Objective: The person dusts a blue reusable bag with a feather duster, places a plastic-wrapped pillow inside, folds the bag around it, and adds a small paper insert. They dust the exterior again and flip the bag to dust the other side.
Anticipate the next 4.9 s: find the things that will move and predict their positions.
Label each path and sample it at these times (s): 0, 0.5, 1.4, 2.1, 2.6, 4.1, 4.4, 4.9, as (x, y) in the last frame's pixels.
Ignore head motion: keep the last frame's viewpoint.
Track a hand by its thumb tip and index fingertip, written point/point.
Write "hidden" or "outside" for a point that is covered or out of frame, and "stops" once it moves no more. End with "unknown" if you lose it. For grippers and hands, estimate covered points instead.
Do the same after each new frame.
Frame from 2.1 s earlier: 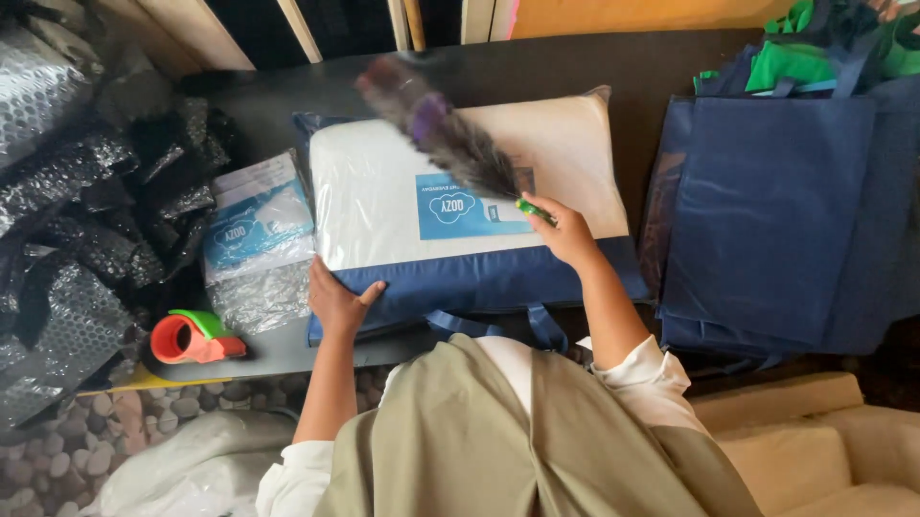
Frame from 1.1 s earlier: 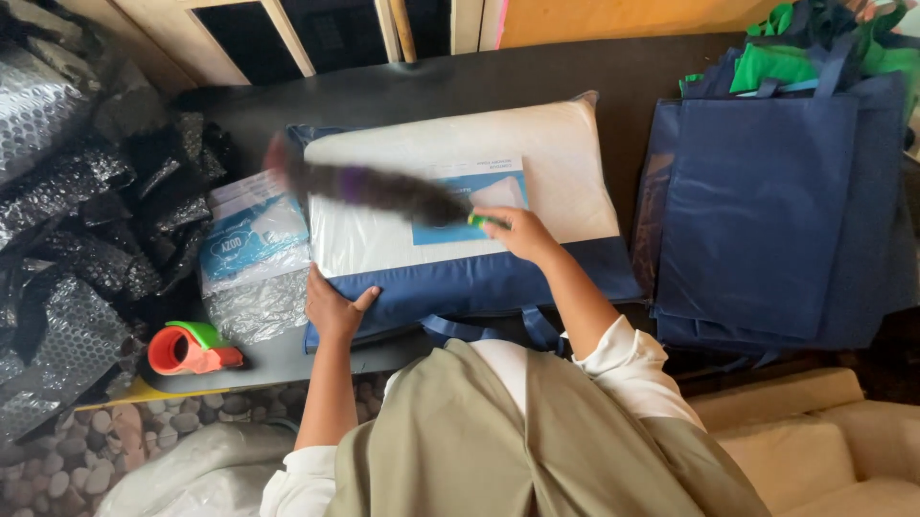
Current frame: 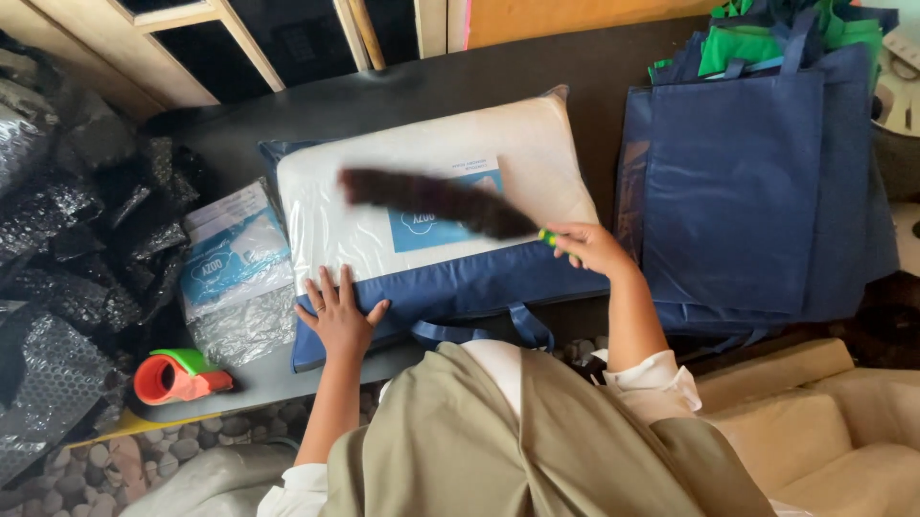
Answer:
feather duster with green handle: (448, 204) (439, 244) (614, 170) (545, 167) (664, 162) (637, 195) stops
blue tote bag holding a white pillow: (436, 227) (436, 227) (436, 227) (436, 227) (436, 227) (446, 244) (434, 197) (438, 203)
left hand: (388, 304)/(344, 269) (387, 301)/(344, 272) (388, 301)/(342, 267) (388, 300)/(342, 268) (381, 303)/(338, 269) (187, 285)/(179, 258) (311, 290)/(297, 292) (310, 301)/(298, 303)
right hand: (558, 239)/(549, 225) (552, 257)/(543, 243) (649, 247)/(650, 231) (631, 259)/(628, 240) (660, 243)/(673, 231) (689, 181)/(703, 156) (585, 223)/(600, 210) (582, 235)/(597, 223)

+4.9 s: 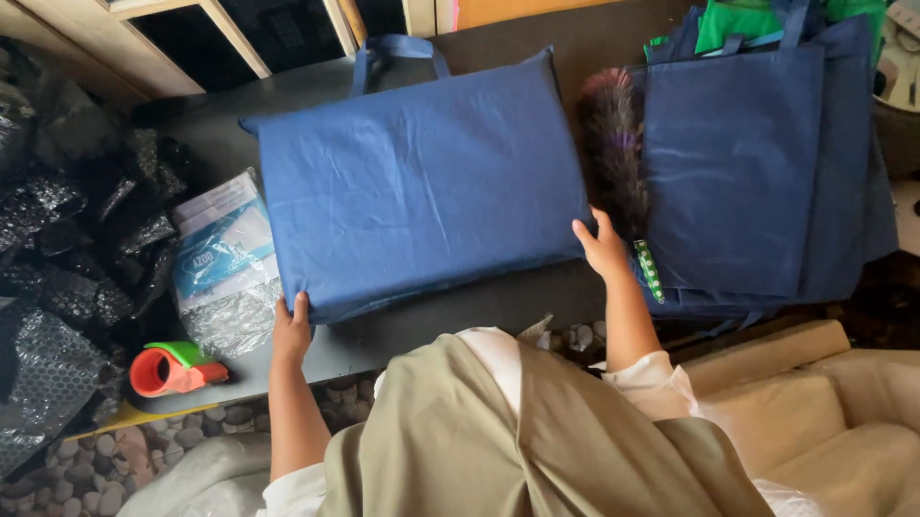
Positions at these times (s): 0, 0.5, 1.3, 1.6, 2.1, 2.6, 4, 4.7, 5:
feather duster with green handle: (625, 180) (615, 177) (342, 189) (302, 201) (337, 153) (394, 140) (424, 231) (520, 172) (557, 132)
left hand: (299, 291)/(288, 293) (295, 296)/(284, 296) (301, 297)/(287, 294) (303, 298)/(288, 295) (302, 298)/(289, 294) (312, 280)/(273, 264) (352, 268)/(312, 245) stops
right hand: (573, 220)/(589, 208) (636, 250)/(642, 248) (469, 210)/(461, 197) (458, 221)/(449, 204) (462, 202)/(456, 186) (480, 197)/(476, 182) (547, 234)/(539, 223) (624, 226)/(618, 217) (640, 223)/(638, 210)

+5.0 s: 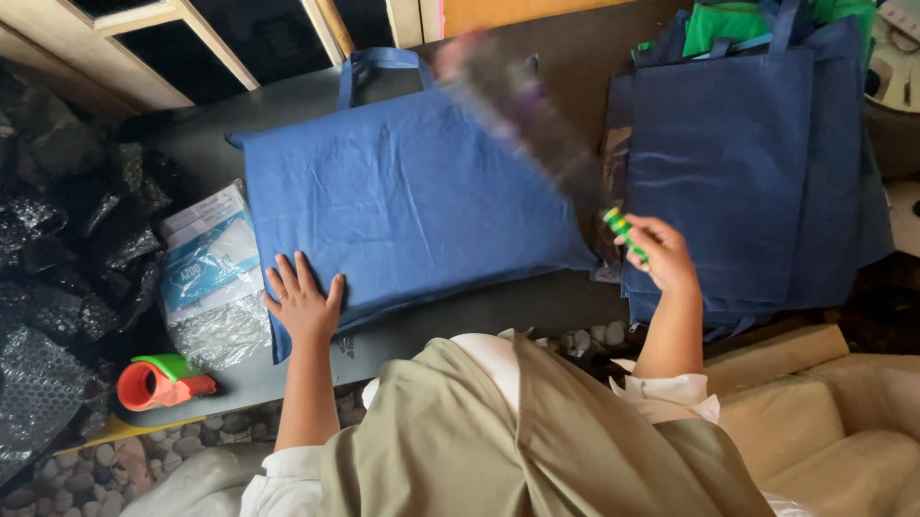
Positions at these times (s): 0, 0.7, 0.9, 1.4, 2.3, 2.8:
feather duster with green handle: (543, 141) (489, 213) (543, 159) (774, 139) (791, 127) (791, 127)
blue tote bag holding a white pillow: (410, 198) (410, 198) (410, 198) (410, 198) (483, 172) (676, 145)
left hand: (340, 278)/(297, 254) (338, 280)/(295, 256) (338, 281)/(296, 255) (333, 279)/(294, 257) (404, 274)/(356, 268) (559, 270)/(532, 219)
right hand: (631, 230)/(629, 216) (614, 253)/(609, 240) (642, 232)/(641, 218) (762, 246)/(759, 230) (661, 198)/(660, 197) (842, 170)/(868, 156)

